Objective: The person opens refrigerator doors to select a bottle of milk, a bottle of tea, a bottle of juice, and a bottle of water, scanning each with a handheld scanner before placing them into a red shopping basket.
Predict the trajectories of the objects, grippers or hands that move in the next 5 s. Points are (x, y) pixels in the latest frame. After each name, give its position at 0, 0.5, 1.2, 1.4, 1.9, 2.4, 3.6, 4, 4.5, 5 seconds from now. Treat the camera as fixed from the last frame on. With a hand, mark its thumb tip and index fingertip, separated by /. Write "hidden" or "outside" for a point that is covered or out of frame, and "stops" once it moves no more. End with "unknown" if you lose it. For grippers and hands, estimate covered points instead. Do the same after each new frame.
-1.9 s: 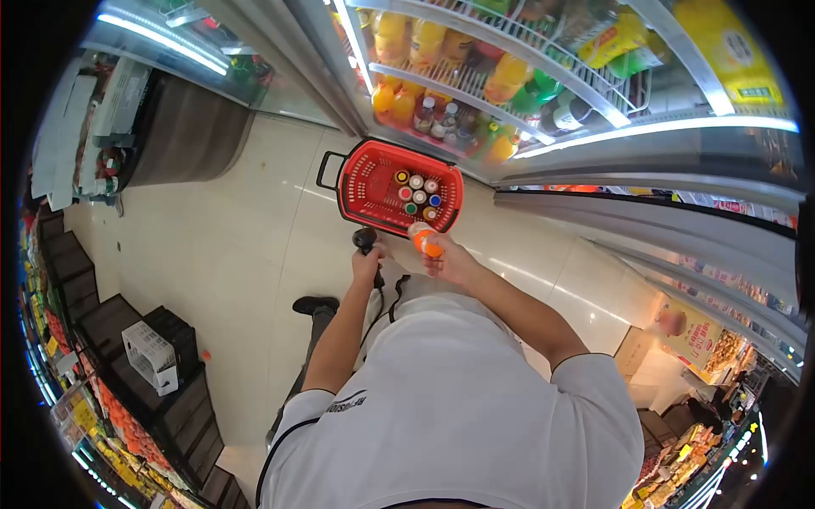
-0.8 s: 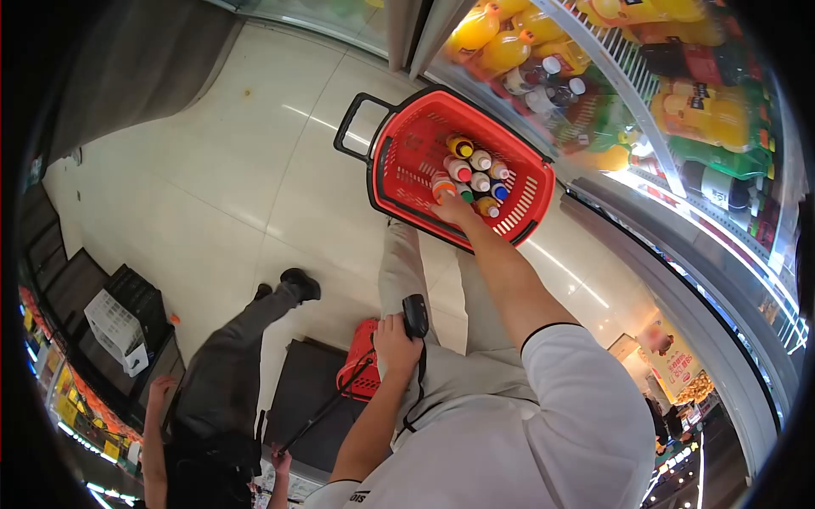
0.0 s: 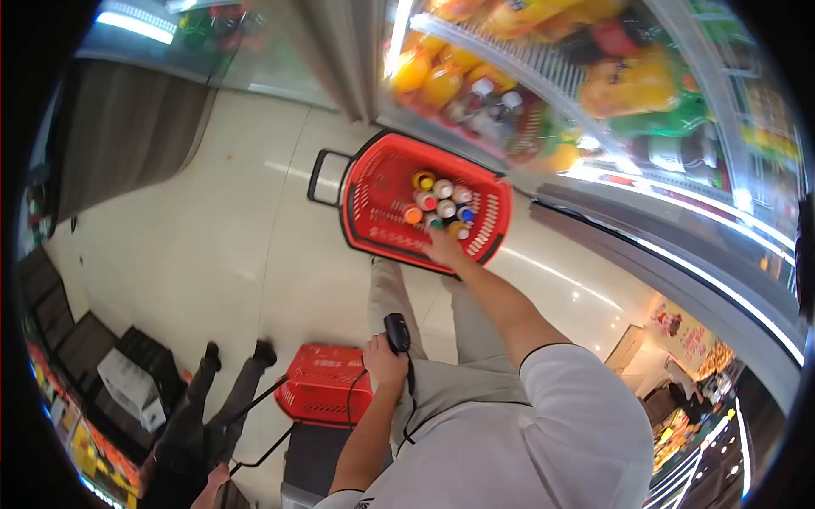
black handheld barcode scanner: (397, 332) (378, 313) (521, 340) (558, 352) (769, 361) (772, 358) (504, 316) (429, 364) (408, 362) (447, 397)
glass refrigerator door with blue sticker: (681, 280) (681, 280) (681, 280) (681, 280) (681, 280) (769, 323) (668, 346) (673, 331) (662, 327) (760, 334)
left hand: (399, 351)/(388, 339) (385, 338)/(371, 322) (515, 357)/(508, 340) (551, 369)/(549, 352) (751, 374)/(768, 351) (755, 373)/(768, 350) (517, 336)/(510, 330) (440, 376)/(438, 371) (419, 372)/(419, 372) (465, 404)/(461, 405)
right hand: (422, 245)/(429, 231) (551, 334)/(554, 324) (602, 347)/(600, 342) (602, 357)/(599, 352) (589, 368)/(585, 363) (572, 381)/(568, 376) (570, 236)/(578, 229) (559, 213)/(565, 203) (555, 207)/(560, 203) (560, 301)/(564, 285)

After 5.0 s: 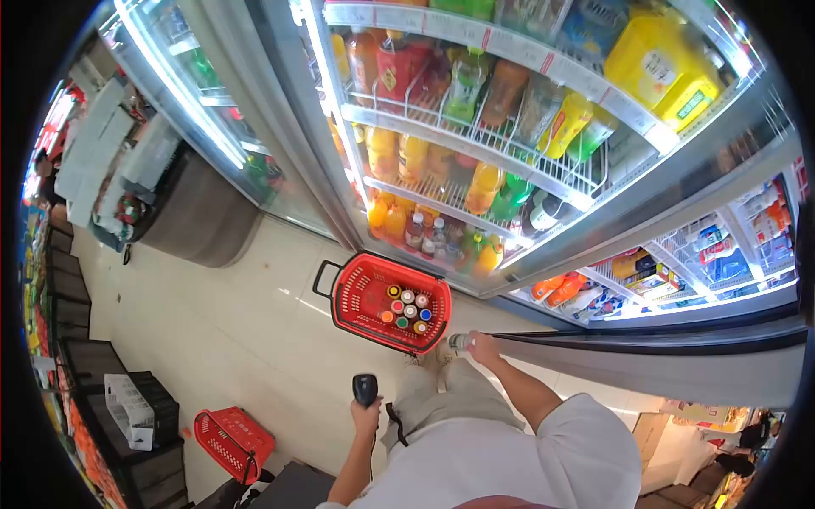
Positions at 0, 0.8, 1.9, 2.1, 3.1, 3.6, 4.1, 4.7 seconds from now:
black handheld barcode scanner: (365, 389) (430, 341) (482, 427) (446, 398) (410, 415) (266, 378) (271, 373) (302, 378)
clear water bottle with green label: (462, 341) (522, 319) (545, 315) (539, 330) (419, 437) (308, 393) (321, 361) (391, 330)
left hand: (379, 399)/(377, 401) (460, 366)/(455, 349) (483, 465)/(483, 430) (470, 427)/(468, 406) (423, 424)/(431, 416) (281, 375)/(286, 377) (273, 384)/(271, 382) (306, 391)/(298, 386)
right hand: (469, 343)/(472, 333) (584, 365)/(586, 336) (591, 336)/(574, 316) (570, 360)/(569, 335) (433, 484)/(432, 473) (302, 446)/(296, 413) (290, 355)/(289, 360) (361, 339)/(369, 334)

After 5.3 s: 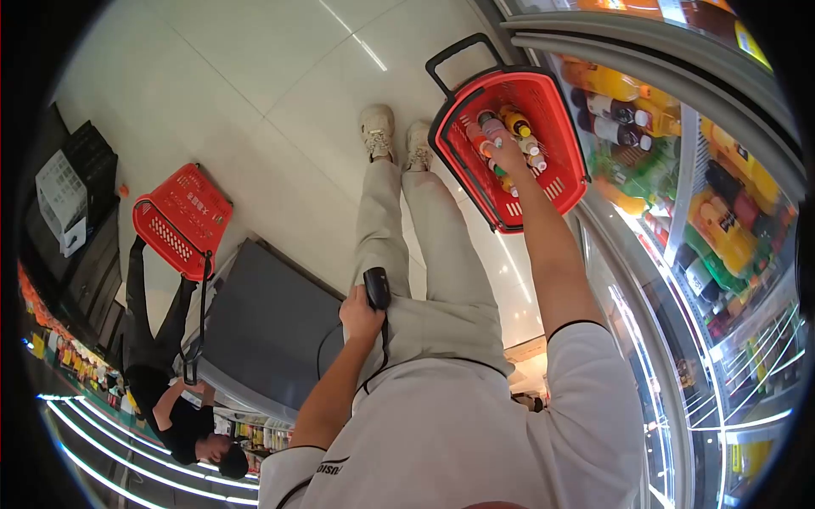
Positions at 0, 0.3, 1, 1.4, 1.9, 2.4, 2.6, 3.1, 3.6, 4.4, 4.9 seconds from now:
black handheld barcode scanner: (377, 288) (382, 288) (384, 290) (385, 292) (379, 291) (366, 291) (351, 281) (393, 308) (438, 365) (527, 422) (527, 420)
red shopping basket with black handles: (508, 149) (508, 149) (508, 149) (523, 147) (527, 146) (576, 231) (573, 243) (540, 228) (529, 269) (520, 411) (518, 420)
left hand: (377, 304)/(368, 295) (380, 304)/(372, 295) (384, 307)/(375, 299) (383, 308)/(374, 301) (378, 310)/(368, 299) (366, 316)/(349, 297) (356, 307)/(339, 285) (388, 336)/(375, 308) (424, 380)/(414, 366) (509, 425)/(514, 419) (509, 423)/(511, 417)
right hand: (487, 144)/(494, 135) (480, 128)/(485, 126) (476, 147)/(479, 149) (471, 93)/(476, 90) (449, 52)/(444, 61) (610, 283)/(614, 269) (632, 346)/(630, 343) (585, 365)/(570, 363) (519, 379)/(509, 373) (504, 422)/(506, 403) (416, 409)/(410, 406)

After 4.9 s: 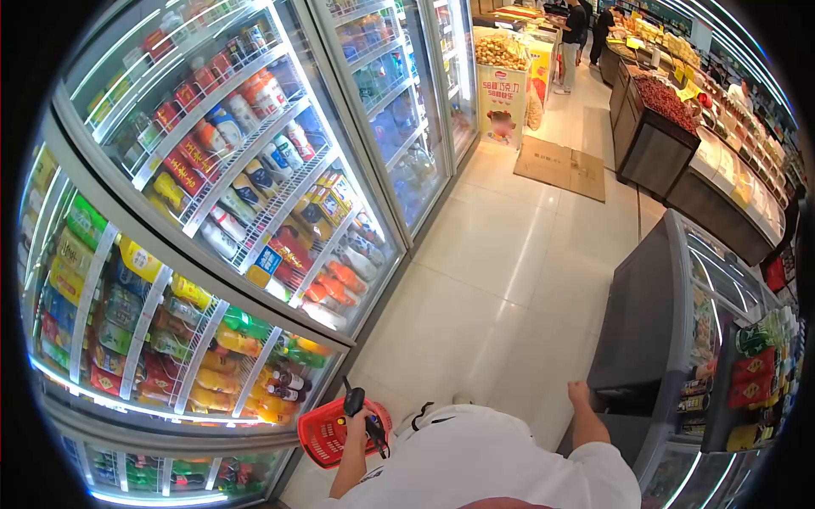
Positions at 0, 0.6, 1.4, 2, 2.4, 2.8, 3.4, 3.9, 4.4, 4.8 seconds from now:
black handheld barcode scanner: (354, 402) (360, 360) (345, 316) (375, 288) (401, 263) (409, 233) (408, 222) (409, 225) (412, 227) (415, 227)
red shopping basket with black handles: (339, 430) (322, 400) (308, 356) (355, 304) (372, 286) (376, 272) (381, 255) (389, 254) stops
left hand: (369, 413)/(370, 408) (370, 367)/(363, 366) (359, 321)/(356, 326) (372, 274)/(370, 268) (387, 263)/(383, 257) (406, 236)/(403, 232) (422, 221)/(419, 230) (421, 223)/(418, 231) (424, 228)/(425, 232) (427, 231)/(425, 235)
right hand: (566, 383)/(568, 389) (518, 375)/(523, 379) (494, 270)/(500, 272) (542, 241)/(545, 246) (530, 219)/(534, 224) (536, 243)/(539, 249) (513, 166)/(517, 169) (491, 160)/(495, 164) (496, 155)/(499, 158) (499, 161)/(504, 166)

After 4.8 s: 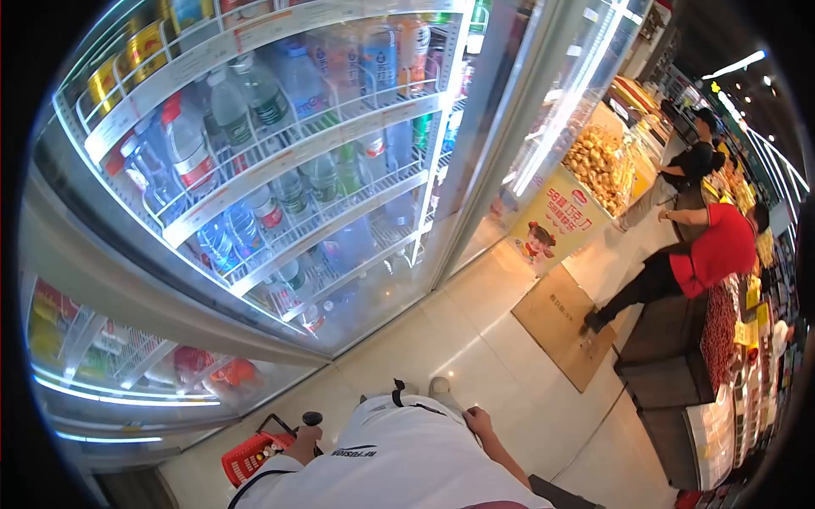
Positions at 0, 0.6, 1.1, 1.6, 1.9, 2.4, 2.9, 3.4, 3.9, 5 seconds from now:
black handheld barcode scanner: (312, 420) (310, 420) (309, 431) (363, 419) (382, 417) (374, 424) (332, 434) (336, 456) (318, 459) (297, 482)
red shopping basket with black handles: (257, 458) (256, 456) (271, 449) (303, 455) (305, 458) (288, 471) (257, 479) (257, 484) (251, 487) (236, 502)
glass refrigerator door with gray frame: (299, 172) (299, 172) (299, 172) (299, 172) (299, 172) (299, 172) (299, 172) (299, 172) (299, 172) (358, 202)
left hand: (320, 438)/(318, 437) (316, 439)/(315, 439) (322, 409)/(315, 402) (366, 427)/(356, 431) (391, 429)/(385, 433) (384, 437)/(376, 434) (343, 449)/(335, 445) (349, 465)/(343, 468) (330, 470)/(322, 465) (304, 495)/(296, 488)
right hand: (462, 411)/(467, 411) (468, 407)/(472, 408) (474, 373)/(478, 372) (504, 368)/(507, 367) (498, 364)/(501, 364) (423, 368)/(426, 363) (392, 397)/(395, 390) (388, 363)/(392, 359) (309, 356)/(308, 354) (231, 338)/(248, 331)

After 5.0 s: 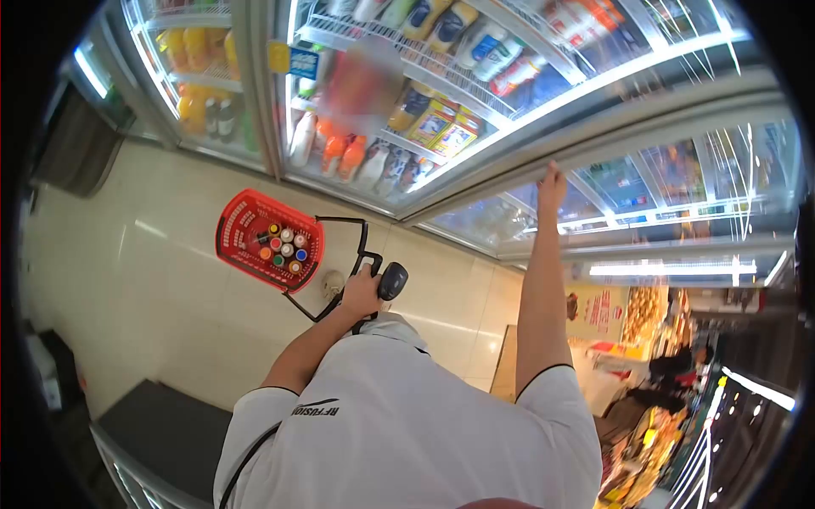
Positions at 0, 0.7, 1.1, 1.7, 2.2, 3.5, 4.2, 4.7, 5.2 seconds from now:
black handheld barcode scanner: (392, 281) (397, 269) (395, 275) (396, 294) (407, 298) (405, 258) (427, 216) (427, 232) (369, 252)
red shopping basket with black handles: (270, 241) (285, 228) (292, 238) (300, 254) (323, 261) (326, 258) (301, 216) (315, 207) (318, 217)
glass refrigerator door with gray frame: (618, 197) (617, 196) (612, 194) (597, 218) (617, 309) (598, 337) (591, 324) (601, 328) (617, 323)
left hand: (380, 298)/(380, 284) (391, 288)/(386, 270) (385, 290)/(384, 276) (391, 312)/(389, 293) (402, 314)/(400, 302) (408, 278)/(399, 270) (429, 234)/(415, 229) (427, 245)/(422, 234) (369, 264)/(362, 258)
right hand: (551, 164)/(547, 170) (556, 163)/(551, 170) (557, 166)/(551, 172) (555, 224)/(552, 228) (566, 349)/(563, 346) (594, 390)/(599, 409) (593, 390)/(597, 404) (595, 389)/(597, 400) (603, 392)/(604, 407)

